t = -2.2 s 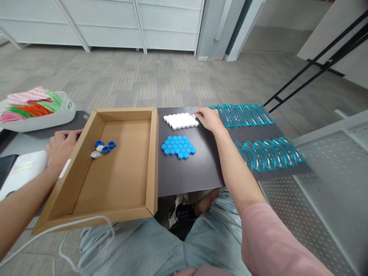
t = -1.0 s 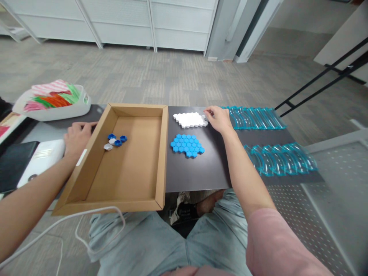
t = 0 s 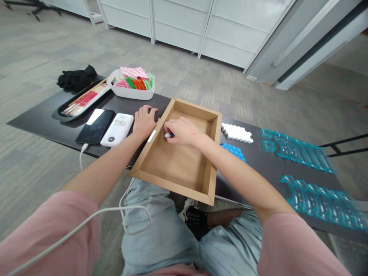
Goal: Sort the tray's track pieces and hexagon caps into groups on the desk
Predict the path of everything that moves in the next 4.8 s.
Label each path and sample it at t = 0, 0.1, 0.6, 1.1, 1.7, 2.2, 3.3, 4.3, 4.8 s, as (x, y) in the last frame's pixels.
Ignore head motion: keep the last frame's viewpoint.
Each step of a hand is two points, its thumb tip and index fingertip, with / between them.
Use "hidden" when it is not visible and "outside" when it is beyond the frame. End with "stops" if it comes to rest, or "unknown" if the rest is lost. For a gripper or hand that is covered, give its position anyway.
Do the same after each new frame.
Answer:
white hexagon cap: (167, 135) (172, 132) (261, 130) (249, 137) (247, 137) (246, 136) (245, 136) hidden hidden
right hand: (168, 136)/(168, 135) (173, 135)/(171, 131) (265, 129)/(263, 128) (255, 135)/(255, 136) (254, 136)/(251, 136) (254, 136)/(251, 137) (253, 137)/(250, 137) (209, 133)/(206, 133) (166, 130)/(170, 129)

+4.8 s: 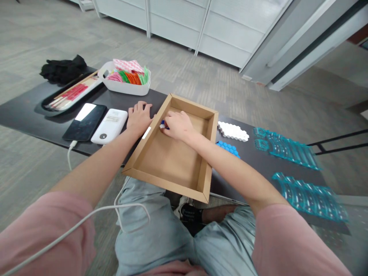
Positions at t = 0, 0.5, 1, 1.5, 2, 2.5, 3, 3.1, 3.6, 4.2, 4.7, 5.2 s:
white hexagon cap: (162, 126) (162, 128) (256, 130) (250, 141) stops
blue hexagon cap: (172, 128) (172, 128) (172, 128) (172, 128) (172, 128) (172, 128) (172, 128) (172, 128) (172, 128) (191, 121) (246, 175) (238, 171)
right hand: (162, 127)/(166, 126) (160, 129)/(163, 126) (253, 133)/(254, 129) (247, 142)/(247, 140) (247, 143)/(246, 140) (245, 142)/(245, 140) (244, 142)/(246, 139) (245, 141)/(247, 138) (219, 133)/(215, 129) (192, 124)/(186, 119) (244, 176)/(248, 175) (237, 174)/(237, 171)

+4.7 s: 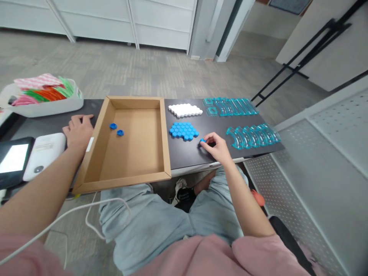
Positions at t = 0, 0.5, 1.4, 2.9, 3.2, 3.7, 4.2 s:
blue hexagon cap: (202, 141) (198, 141) (196, 138) stops
right hand: (201, 142)/(205, 140) (198, 143)/(197, 141) (197, 140)/(194, 139) (196, 139)/(194, 138) (196, 140)/(196, 136) stops

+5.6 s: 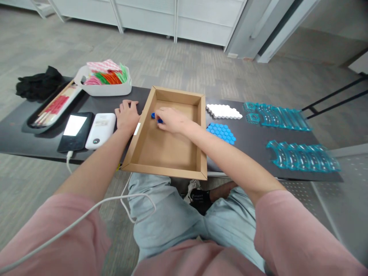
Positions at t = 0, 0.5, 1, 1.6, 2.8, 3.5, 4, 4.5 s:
blue hexagon cap: (160, 120) (249, 130) (235, 146) stops
right hand: (160, 123)/(156, 122) (246, 130)/(248, 131) (237, 149)/(239, 147) (235, 149)/(238, 142) stops

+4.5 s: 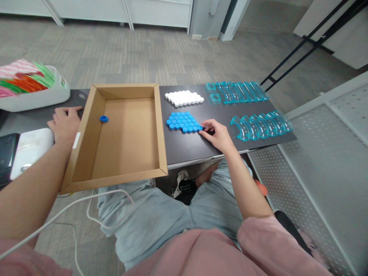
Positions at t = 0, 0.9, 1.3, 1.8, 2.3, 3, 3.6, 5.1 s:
blue hexagon cap: (104, 119) (104, 119) (104, 119) (107, 120) (186, 85) (201, 119) (201, 124) (201, 125)
right hand: (200, 133)/(201, 127) (199, 121)/(199, 119) (146, 109)/(145, 106) (108, 123)/(104, 119) (181, 92)/(182, 85) (200, 118)/(201, 115) (202, 122)/(199, 119) (201, 121)/(198, 119)

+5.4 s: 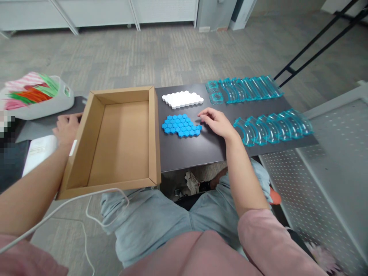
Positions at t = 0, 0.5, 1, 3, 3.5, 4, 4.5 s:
left hand: (83, 119)/(81, 116) (88, 122)/(82, 116) (77, 118)/(77, 116) (176, 238)/(177, 243) (172, 233)/(172, 232) unknown
right hand: (200, 117)/(199, 117) (203, 135)/(211, 143) (212, 130)/(220, 141) (215, 201)/(211, 193) (210, 201)/(207, 194) (210, 208)/(210, 203) (185, 156)/(185, 137)

